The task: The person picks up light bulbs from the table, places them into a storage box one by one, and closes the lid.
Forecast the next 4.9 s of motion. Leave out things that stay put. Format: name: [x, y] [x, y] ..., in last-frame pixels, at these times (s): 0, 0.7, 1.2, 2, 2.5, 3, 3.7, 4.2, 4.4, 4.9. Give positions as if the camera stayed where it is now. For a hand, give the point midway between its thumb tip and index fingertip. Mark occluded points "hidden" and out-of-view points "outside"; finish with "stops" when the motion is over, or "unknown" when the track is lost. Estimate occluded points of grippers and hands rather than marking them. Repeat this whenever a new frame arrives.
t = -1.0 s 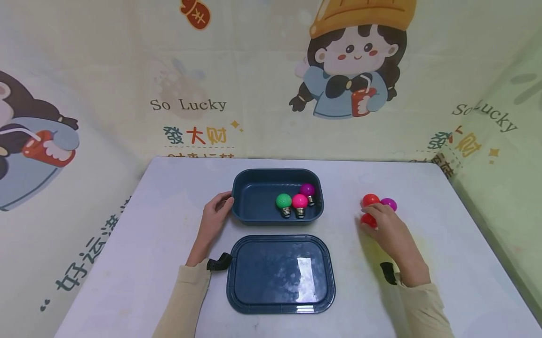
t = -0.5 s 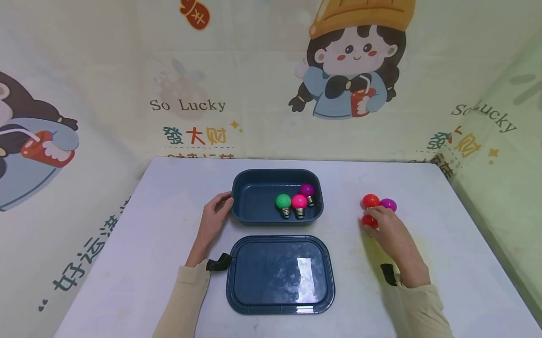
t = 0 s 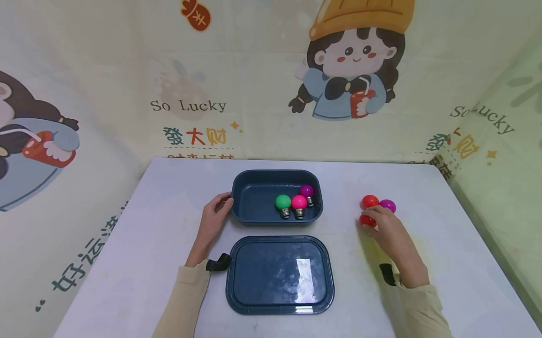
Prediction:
red light bulb: [368, 221] [356, 213] [343, 206] [326, 202] [314, 200] [302, 199] [289, 199] [279, 200] [276, 200] [269, 202]
right hand: [365, 225] [354, 217] [341, 211] [323, 204] [310, 203] [299, 203] [286, 203] [275, 204] [271, 204] [265, 205]

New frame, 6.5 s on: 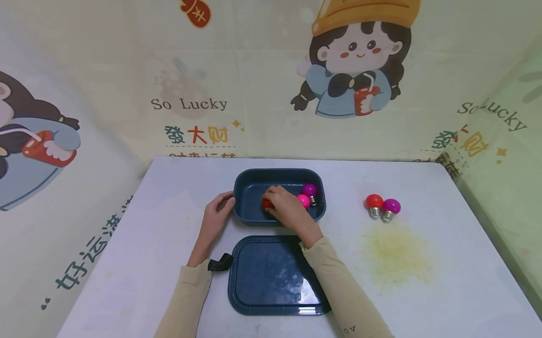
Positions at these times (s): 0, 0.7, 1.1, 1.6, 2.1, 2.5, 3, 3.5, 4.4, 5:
right hand: [262, 207] [270, 204] [279, 203] [291, 203] [304, 202] [312, 203] [322, 204] [333, 202] [362, 196] [372, 199]

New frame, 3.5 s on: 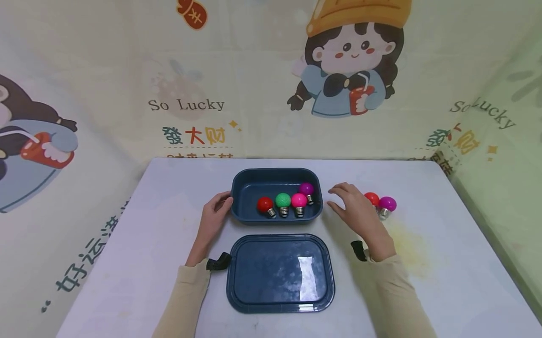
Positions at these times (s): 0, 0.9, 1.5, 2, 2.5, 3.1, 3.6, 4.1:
red light bulb: [372, 199] [372, 199] [372, 199] [370, 200] [370, 200] [370, 201] [361, 197] [348, 195]
right hand: [330, 200] [358, 194] [367, 197] [368, 198] [367, 201] [368, 201] [360, 197] [347, 195]

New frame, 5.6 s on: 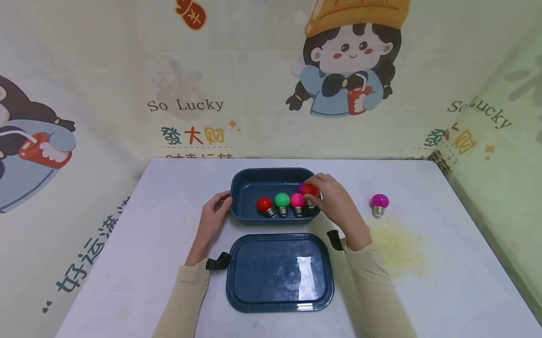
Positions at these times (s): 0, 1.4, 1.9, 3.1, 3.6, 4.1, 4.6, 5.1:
red light bulb: [311, 192] [273, 196] [260, 197] [245, 203] stops
right hand: [306, 193] [267, 198] [255, 199] [239, 204] [237, 204] [238, 203] [241, 200] [252, 197]

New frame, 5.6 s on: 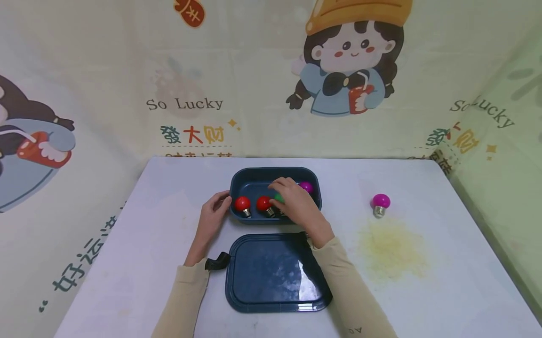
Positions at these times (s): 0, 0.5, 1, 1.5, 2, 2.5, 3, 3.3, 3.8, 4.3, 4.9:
purple light bulb: [381, 202] [381, 202] [381, 202] [381, 202] [381, 202] [381, 202] [381, 202] [381, 202] [381, 202] [378, 200] [371, 196]
right hand: [269, 198] [284, 196] [301, 196] [318, 193] [333, 193] [349, 194] [363, 195] [370, 196] [374, 198] [375, 202] [368, 196]

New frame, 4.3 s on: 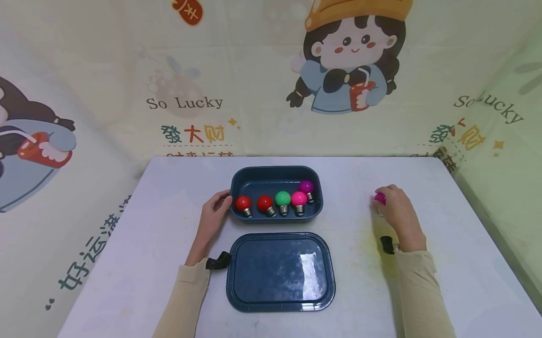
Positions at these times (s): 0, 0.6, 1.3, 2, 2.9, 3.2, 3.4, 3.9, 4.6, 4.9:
purple light bulb: [380, 198] [372, 194] [349, 187] [329, 181] [308, 176] [301, 175] [298, 175] [288, 175] [276, 178] [275, 178]
right hand: [377, 200] [370, 195] [346, 187] [327, 183] [307, 180] [300, 179] [297, 180] [288, 180] [276, 183] [275, 183]

